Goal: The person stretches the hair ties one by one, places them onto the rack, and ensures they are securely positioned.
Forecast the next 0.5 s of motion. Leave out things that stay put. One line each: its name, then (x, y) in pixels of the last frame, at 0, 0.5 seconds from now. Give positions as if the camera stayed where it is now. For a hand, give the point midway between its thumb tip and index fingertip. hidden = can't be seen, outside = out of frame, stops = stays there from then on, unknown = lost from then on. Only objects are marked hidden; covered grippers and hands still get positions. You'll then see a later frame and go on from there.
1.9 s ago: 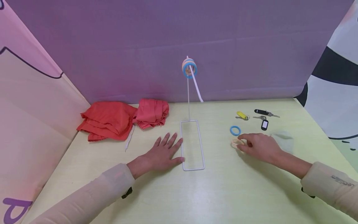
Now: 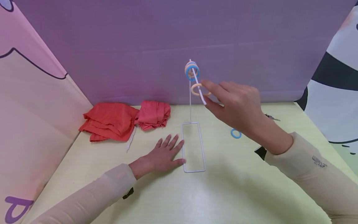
peach hair tie: (201, 90) (200, 81)
right hand: (198, 90) (196, 82)

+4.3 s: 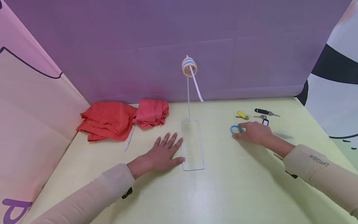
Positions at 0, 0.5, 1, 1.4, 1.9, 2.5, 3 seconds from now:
blue hair tie: (236, 130) (234, 130) (233, 127) (227, 112) (224, 103) (203, 99) (198, 81)
right hand: (228, 129) (227, 131) (227, 127) (220, 114) (217, 105) (198, 99) (195, 83)

